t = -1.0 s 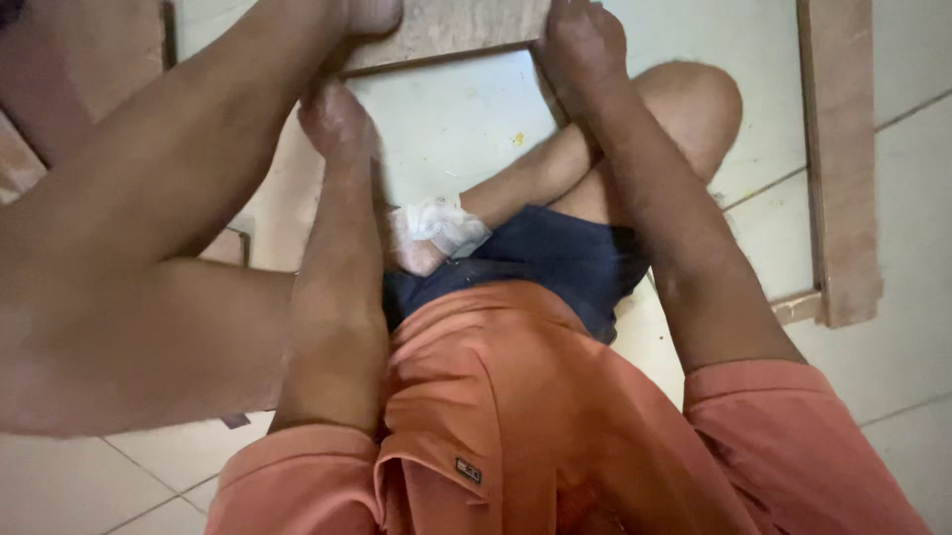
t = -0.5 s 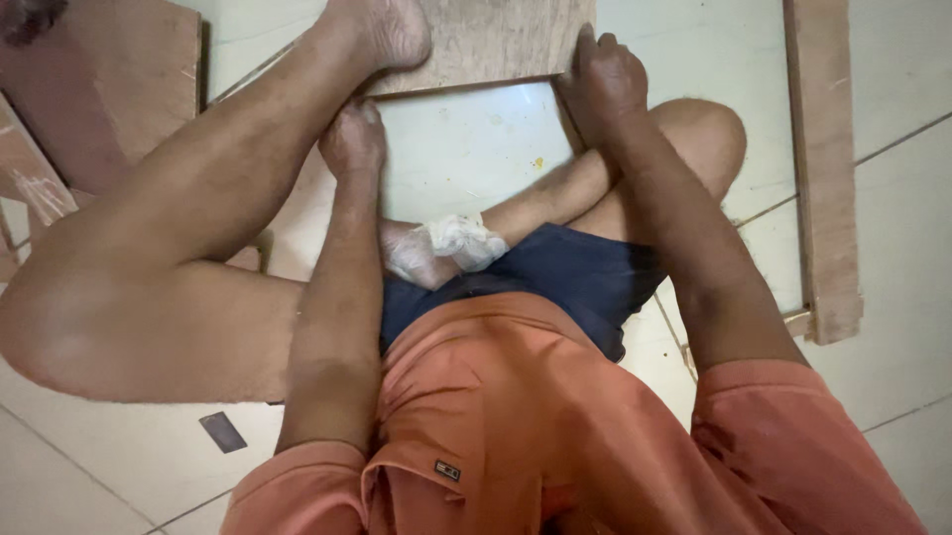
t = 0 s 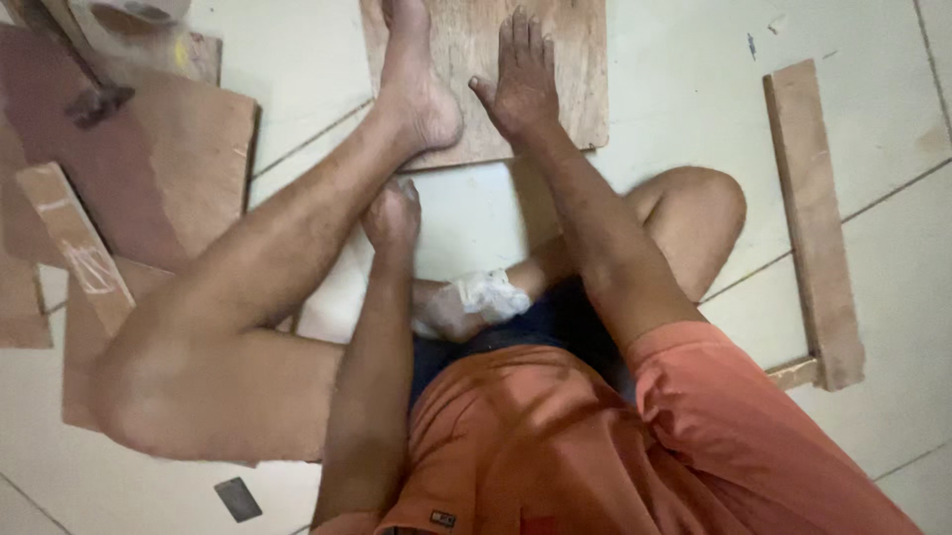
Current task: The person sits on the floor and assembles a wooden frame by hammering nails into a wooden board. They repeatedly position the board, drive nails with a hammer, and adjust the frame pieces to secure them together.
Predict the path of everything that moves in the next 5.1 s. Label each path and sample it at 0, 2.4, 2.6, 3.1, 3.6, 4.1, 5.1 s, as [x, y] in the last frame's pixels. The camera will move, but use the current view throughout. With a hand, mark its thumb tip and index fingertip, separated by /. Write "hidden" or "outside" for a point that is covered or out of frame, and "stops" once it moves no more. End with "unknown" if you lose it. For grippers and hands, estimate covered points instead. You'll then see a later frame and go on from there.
wooden-handled hammer: [67, 62] [67, 62] [67, 62] [67, 62] [67, 62] [56, 53] [35, 35]
large square plywood board: [483, 71] [491, 38] stops
bunch of small nails: hidden hidden outside [492, 223] [494, 225] [507, 208] hidden
left hand: [414, 178]/[385, 165] outside outside [496, 224]/[493, 219] [496, 217]/[495, 219] [495, 206]/[493, 201] [135, 133]/[119, 103]
right hand: [462, 78]/[502, 8] [469, 84]/[508, 24] [472, 82]/[510, 19] [508, 148]/[519, 99] [517, 234]/[518, 208] [514, 211]/[518, 198] [550, 189]/[547, 179]

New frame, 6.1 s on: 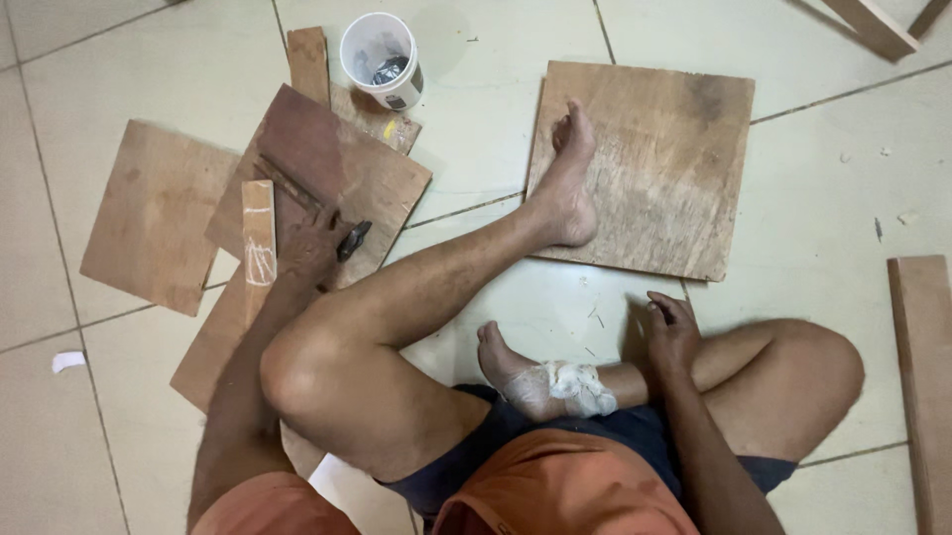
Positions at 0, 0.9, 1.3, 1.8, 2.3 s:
wooden-handled hammer: [309, 202] [272, 285] [188, 217] [543, 363] [563, 362]
left hand: [561, 112]/[548, 139] [569, 113]/[554, 129] [276, 167]/[265, 169] [540, 385]/[538, 348] [561, 382]/[556, 346]
right hand: [655, 308]/[652, 295] [652, 311]/[648, 299] [649, 316]/[651, 306] [659, 320]/[662, 311] [609, 271]/[616, 274]

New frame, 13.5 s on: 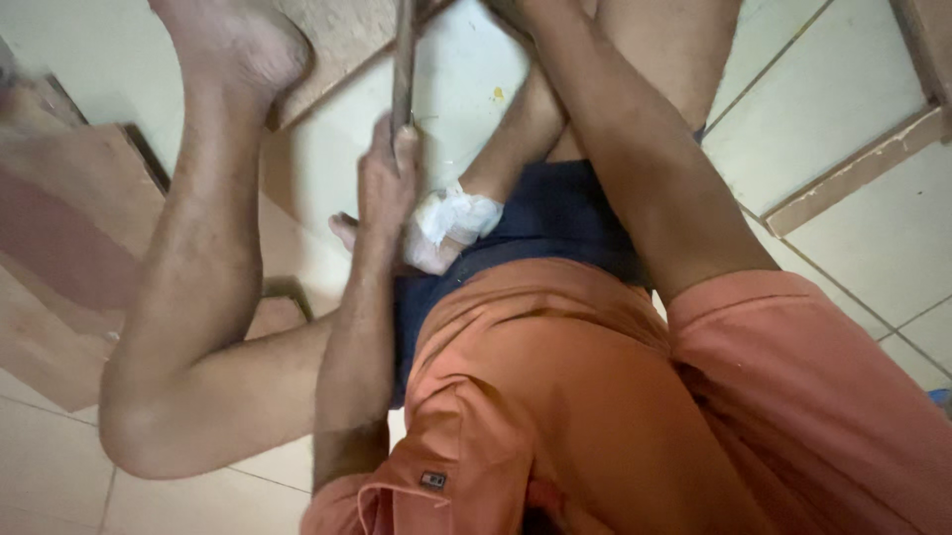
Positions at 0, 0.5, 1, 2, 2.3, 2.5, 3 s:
wooden-handled hammer: [403, 67] [363, 70] [334, 139] [352, 186] [358, 184] [359, 183] [370, 154]
left hand: [409, 134]/[398, 118] [388, 141]/[365, 104] [368, 200]/[381, 203] [394, 215]/[395, 213] [399, 213]/[403, 214] [400, 210]/[401, 205] [416, 184]/[397, 172]

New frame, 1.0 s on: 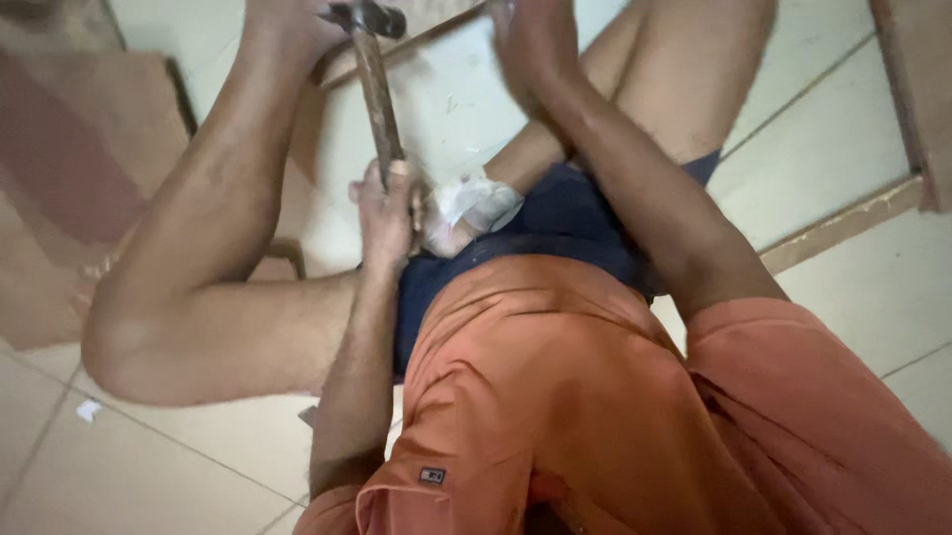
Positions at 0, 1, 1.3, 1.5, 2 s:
wooden-handled hammer: [379, 104] [386, 154] [391, 153] [392, 153] [403, 133]
left hand: [401, 167]/[410, 176] [421, 188]/[420, 189] [426, 187]/[427, 191] [427, 184]/[427, 182] [442, 169]/[425, 156]
right hand: [498, 7]/[501, 14] [468, 88]/[467, 89] [460, 69]/[460, 71] [444, 52]/[441, 25] [444, 34]/[435, 20]

